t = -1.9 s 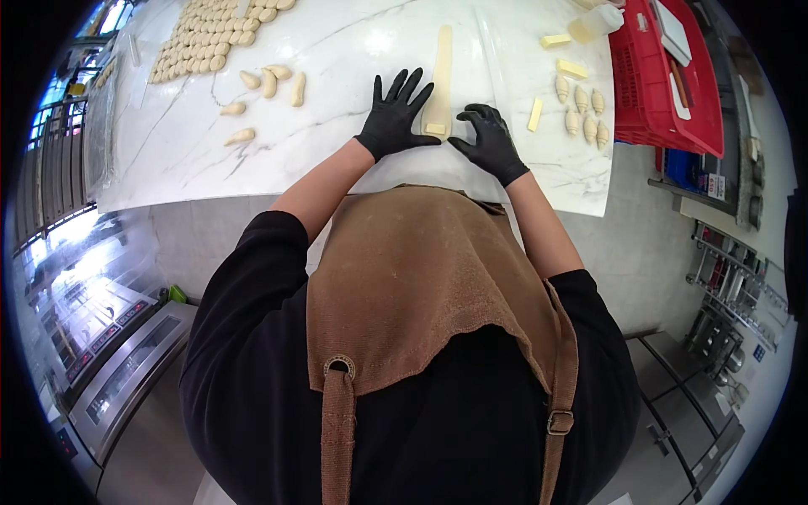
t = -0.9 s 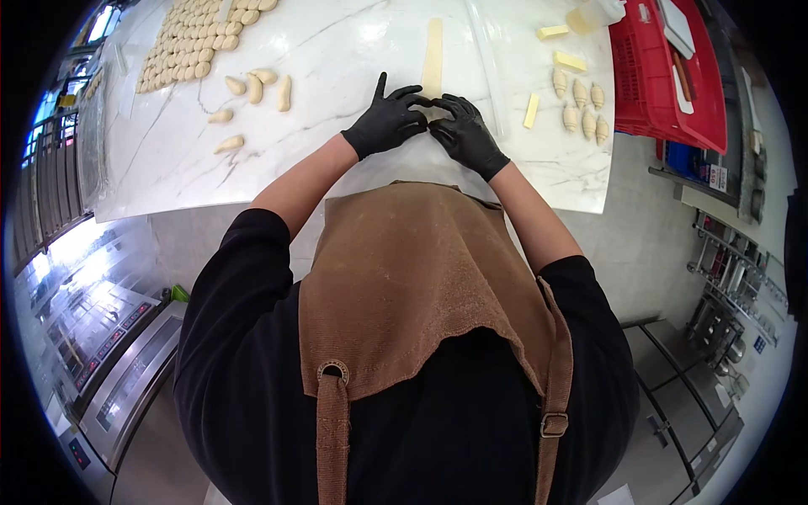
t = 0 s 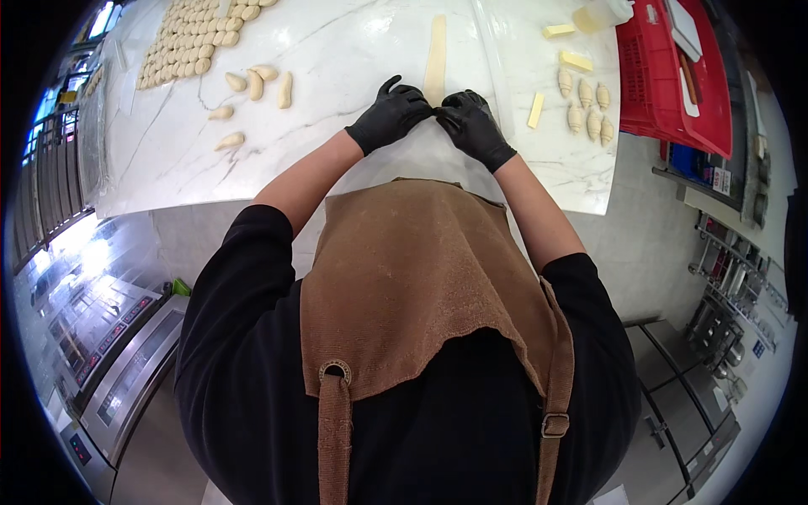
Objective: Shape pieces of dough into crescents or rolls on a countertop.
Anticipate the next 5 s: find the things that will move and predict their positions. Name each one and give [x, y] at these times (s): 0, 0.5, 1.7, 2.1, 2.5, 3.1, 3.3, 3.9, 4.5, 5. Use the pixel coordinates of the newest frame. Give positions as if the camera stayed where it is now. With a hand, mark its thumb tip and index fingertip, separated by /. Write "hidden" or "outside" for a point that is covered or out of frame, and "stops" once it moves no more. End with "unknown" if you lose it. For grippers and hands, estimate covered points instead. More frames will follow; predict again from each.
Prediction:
pale dough strip for a crescent roll: [436, 72] [435, 74] [436, 89] [433, 67] [436, 67] [436, 81] [434, 73] [439, 60] [448, 0] [439, 72]
left hand: [425, 121]/[427, 114] [424, 118]/[426, 109] [447, 139]/[431, 95] [451, 144]/[430, 93] [453, 163]/[439, 106] [450, 147]/[430, 98] [419, 59]/[382, 27] [382, 116]/[374, 96] [386, 84]/[378, 64] [426, 75]/[430, 85]
right hand: [438, 122]/[435, 114] [441, 122]/[436, 111] [420, 133]/[438, 97] [419, 136]/[438, 95] [417, 148]/[432, 106] [422, 142]/[436, 102] [425, 100]/[436, 65] [440, 98]/[442, 85] [454, 1]/outside [451, 53]/[442, 53]

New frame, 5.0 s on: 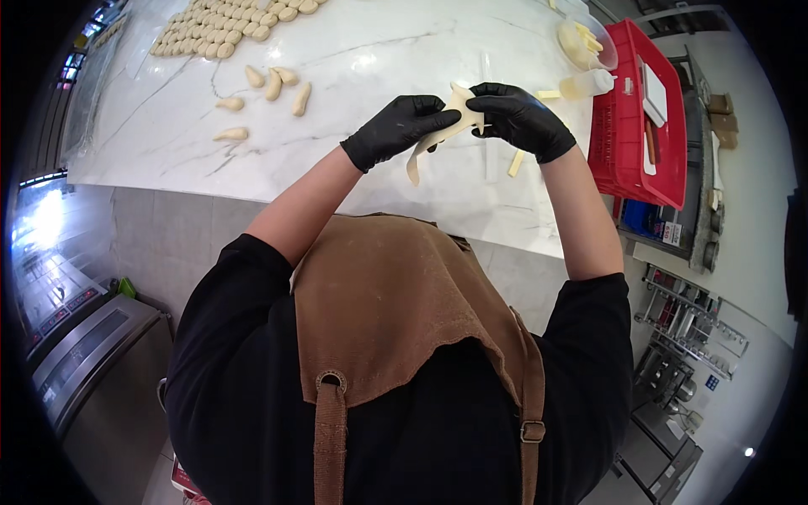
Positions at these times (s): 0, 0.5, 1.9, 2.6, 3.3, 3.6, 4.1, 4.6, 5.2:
pale dough strip for a crescent roll: [460, 115] [450, 149] [456, 175] [466, 179] [477, 185] [481, 185] [488, 189] [500, 195] [505, 184]
left hand: [449, 115]/[447, 125] [442, 146]/[429, 156] [437, 168]/[423, 174] [445, 165]/[443, 167] [451, 170]/[448, 172] [460, 170]/[455, 172] [457, 173]/[464, 174] [458, 178]/[460, 178] [466, 180]/[464, 179]
right hand: [474, 102]/[463, 100] [462, 139]/[446, 136] [474, 165]/[451, 147] [486, 168]/[462, 146] [499, 175]/[473, 150] [498, 173]/[472, 149] [496, 175]/[473, 152] [512, 184]/[488, 151] [502, 178]/[483, 158]

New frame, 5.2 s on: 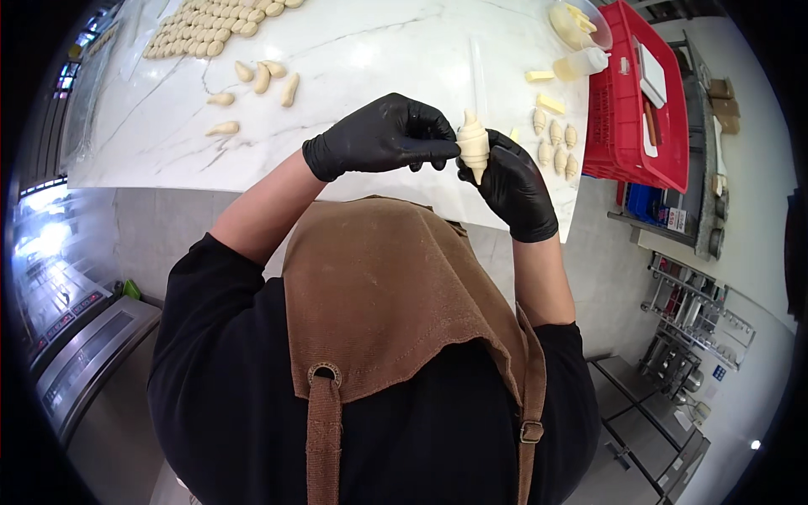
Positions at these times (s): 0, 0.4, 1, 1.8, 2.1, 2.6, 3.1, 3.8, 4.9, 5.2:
pale dough strip for a crescent roll: [473, 144] [480, 151] [559, 180] [547, 180] stops
tapered dough piece: [289, 88] [289, 88] [289, 88] [289, 88] [289, 88] [299, 104] [412, 111] [405, 114] [402, 119] [400, 125]
clear rolling pin: [478, 88] [478, 88] [478, 88] [478, 88] [478, 88] [478, 88] [478, 88] [477, 89] [408, 151] [407, 124]
left hand: [446, 154]/[445, 154] [436, 156]/[426, 155] [419, 151]/[411, 149] [370, 153]/[367, 155] [337, 141]/[335, 130] [303, 97]/[303, 104] [408, 105]/[413, 95] [400, 119]/[396, 89] [372, 147]/[375, 128] [399, 96]/[402, 82]
right hand: [487, 152]/[466, 133] [462, 164]/[445, 156] [534, 185]/[553, 183] [525, 181]/[551, 170] [530, 191]/[555, 178] [460, 146]/[459, 134] [408, 129]/[413, 127] [459, 133]/[473, 135] [432, 160]/[442, 136] [423, 160]/[437, 145]

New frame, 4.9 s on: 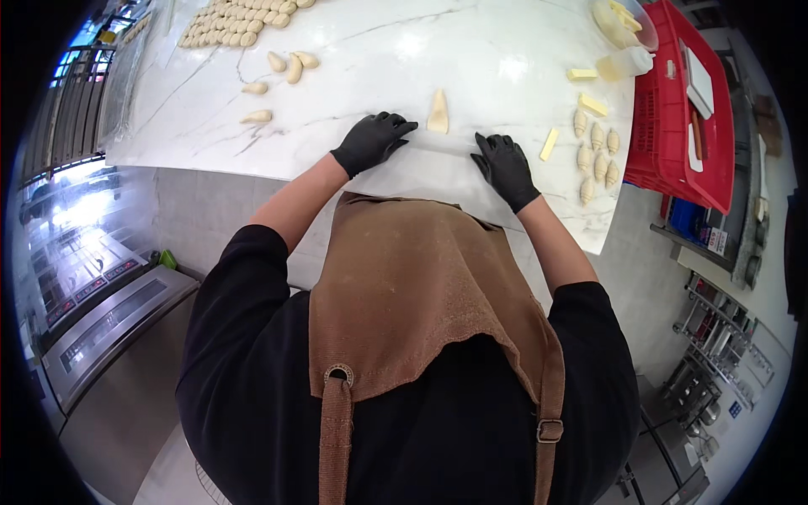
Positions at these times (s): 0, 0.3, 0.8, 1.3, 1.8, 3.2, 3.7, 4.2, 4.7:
clear rolling pin: [442, 146] [444, 119] [429, 119] [439, 123] [446, 123] [431, 172] [449, 128] [435, 157] [451, 132]
left hand: [407, 141]/[411, 121] [436, 89]/[440, 75] [392, 138]/[394, 115] [410, 146]/[413, 119] [414, 121]/[422, 98] [433, 140]/[433, 87] [460, 105]/[448, 86] [420, 145]/[432, 118] [433, 113]/[435, 84]
right hand: [468, 157]/[480, 133] [459, 157]/[475, 142] [472, 118]/[467, 97] [486, 118]/[469, 97] [475, 142]/[481, 121] [490, 189]/[489, 174] [490, 149]/[493, 133] [474, 189]/[480, 167] [488, 161]/[494, 145]

